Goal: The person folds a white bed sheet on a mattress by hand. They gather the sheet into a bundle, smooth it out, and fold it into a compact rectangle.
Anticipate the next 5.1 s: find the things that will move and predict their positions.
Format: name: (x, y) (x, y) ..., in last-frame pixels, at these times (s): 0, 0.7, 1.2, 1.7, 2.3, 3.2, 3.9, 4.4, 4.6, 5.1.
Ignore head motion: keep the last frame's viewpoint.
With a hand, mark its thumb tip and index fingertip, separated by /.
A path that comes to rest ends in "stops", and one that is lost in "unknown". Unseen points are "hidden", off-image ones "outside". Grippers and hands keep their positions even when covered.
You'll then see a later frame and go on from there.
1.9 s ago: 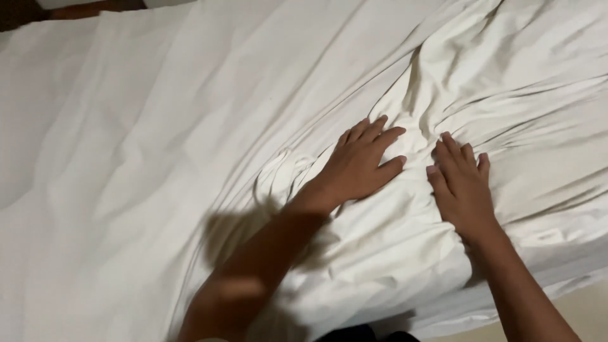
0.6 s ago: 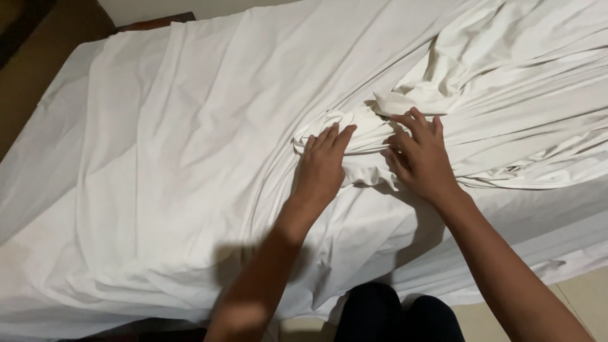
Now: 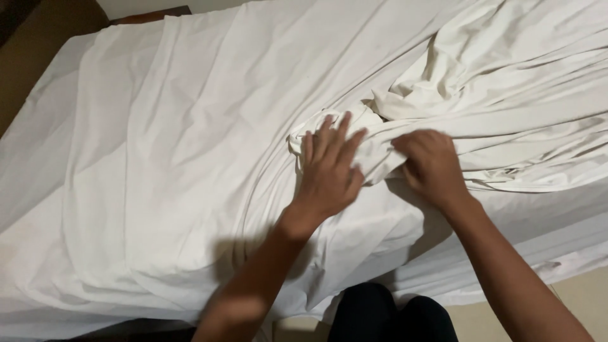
off-white bed sheet: (470, 109) (449, 92) (429, 98) (439, 98) (435, 99) (427, 96) (435, 85) (440, 90) (443, 84) (445, 85)
left hand: (350, 163)/(355, 125) (343, 107)/(358, 92) (353, 126)/(365, 90) (346, 119)/(373, 87) (320, 98)/(342, 79) (334, 114)/(350, 85) (365, 131)/(365, 91) (339, 114)/(344, 99) (319, 98)/(323, 88) (358, 126)/(362, 102)
right hand: (408, 163)/(396, 146) (376, 116)/(370, 106) (372, 117)/(377, 109) (396, 123)/(391, 113) (373, 122)/(383, 97) (360, 117)/(369, 83) (375, 95)/(381, 89) (374, 111)/(379, 93) (391, 125)/(399, 105) (404, 123)/(391, 107)

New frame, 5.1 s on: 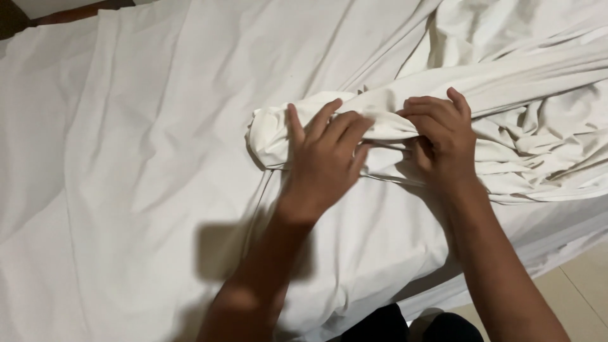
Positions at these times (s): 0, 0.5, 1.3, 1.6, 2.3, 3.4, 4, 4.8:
off-white bed sheet: (480, 95) (478, 91) (473, 90) (465, 92) (463, 94) (453, 96) (457, 93) (445, 99)
left hand: (368, 152)/(372, 121) (364, 146)/(365, 125) (366, 143)/(369, 125) (400, 168)/(423, 139) (372, 155)/(379, 136) (401, 206)/(399, 174) (397, 186)/(401, 162) (392, 186)/(397, 157)
right hand: (421, 140)/(405, 121) (420, 132)/(423, 120) (418, 142)/(428, 136) (427, 148)/(429, 142) (440, 152)/(441, 145) (418, 178)/(423, 167) (407, 174)/(409, 161) (401, 179)/(408, 155)

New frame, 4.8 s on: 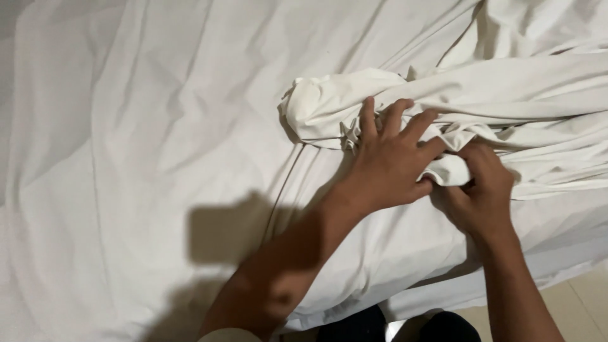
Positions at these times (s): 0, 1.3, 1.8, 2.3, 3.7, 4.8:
off-white bed sheet: (499, 95) (489, 93) (480, 93) (461, 99) (506, 107) (477, 111)
left hand: (426, 181)/(436, 151) (411, 173)/(438, 144) (411, 179)/(431, 150) (404, 165)/(435, 148) (419, 187)/(442, 160) (419, 189)/(434, 160)
right hand: (435, 174)/(448, 150) (425, 186)/(436, 157) (425, 181)/(437, 158) (439, 176)/(441, 162) (437, 183)/(452, 166) (432, 181)/(443, 167)

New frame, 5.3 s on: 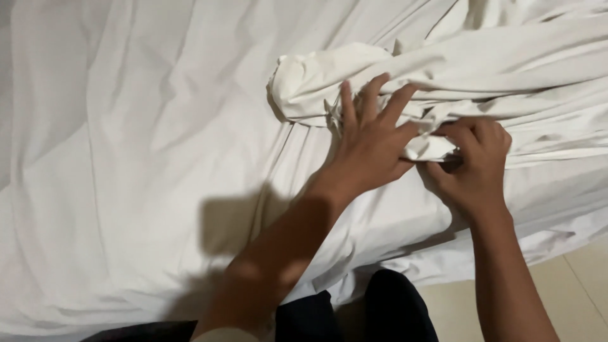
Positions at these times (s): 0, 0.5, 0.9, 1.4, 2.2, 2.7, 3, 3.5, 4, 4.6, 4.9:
off-white bed sheet: (485, 71) (508, 93) (527, 102) (544, 107) (568, 117) (575, 119) (565, 119) (566, 124) (567, 136) (554, 144) (550, 145)
left hand: (414, 162)/(416, 135) (404, 208)/(389, 185) (394, 216)/(405, 187) (423, 218)/(431, 204) (380, 224)/(388, 219) (459, 257)/(497, 232) (423, 253)/(436, 233) (383, 246)/(403, 242) (359, 227)/(376, 216) (344, 226)/(363, 196) (318, 231)/(337, 202)
right hand: (427, 158)/(439, 135) (449, 200)/(456, 180) (438, 213)/(437, 193) (455, 222)/(465, 199) (434, 236)/(437, 222) (504, 236)/(508, 211) (484, 241)/(484, 223) (461, 255)/(461, 239) (452, 249)/(455, 238) (399, 227)/(400, 209) (394, 233)/(387, 220)

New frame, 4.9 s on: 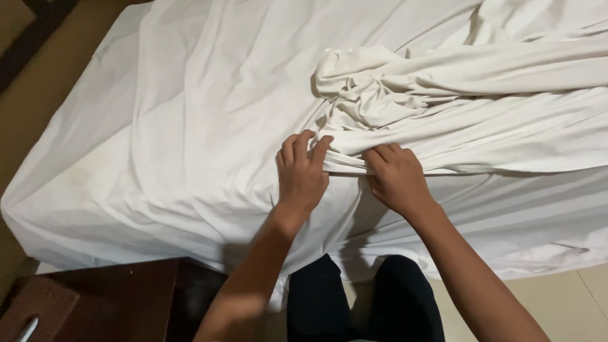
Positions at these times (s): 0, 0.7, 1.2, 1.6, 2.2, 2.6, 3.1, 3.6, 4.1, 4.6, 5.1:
off-white bed sheet: (475, 98) (460, 100) (455, 98) (450, 100) (426, 105) (426, 105) (422, 102) (426, 98) stops
left hand: (316, 166)/(329, 138) (301, 177)/(307, 149) (305, 147)/(293, 133) (289, 148)/(279, 144) (252, 162)/(246, 160) (264, 155)/(252, 132) (315, 134)/(308, 103) (305, 128)/(301, 112) (303, 123)/(300, 110) stops
right hand: (373, 173)/(366, 159) (348, 157)/(352, 150) (340, 152)/(338, 120) (332, 141)/(340, 127) (316, 142)/(319, 129) (316, 135)/(318, 122) (347, 129)/(345, 96) (346, 123)/(350, 97) (348, 121)/(354, 96) (351, 120)/(358, 100) (355, 116)/(359, 99)

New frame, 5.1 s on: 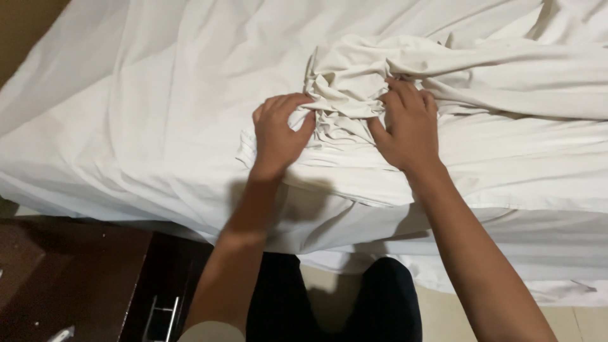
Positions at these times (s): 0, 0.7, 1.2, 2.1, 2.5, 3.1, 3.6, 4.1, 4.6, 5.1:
off-white bed sheet: (465, 116) (453, 118) (450, 115) (424, 109) (423, 104) (399, 106) (349, 108) (335, 109) (373, 115) (395, 107)
left hand: (312, 117)/(310, 103) (323, 130)/(317, 96) (306, 118)/(303, 103) (292, 142)/(293, 130) (275, 136)/(276, 122) (238, 122)/(231, 113) (196, 125)/(185, 117) (180, 132)/(167, 123) (241, 135)/(240, 107) (344, 151)/(341, 116)
right hand: (372, 118)/(380, 99) (357, 129)/(354, 86) (348, 111)/(350, 92) (309, 58)/(309, 53) (335, 124)/(305, 106) (282, 98)/(283, 83) (237, 96)/(234, 85) (215, 118)/(208, 98) (299, 133)/(290, 105) (381, 135)/(384, 104)

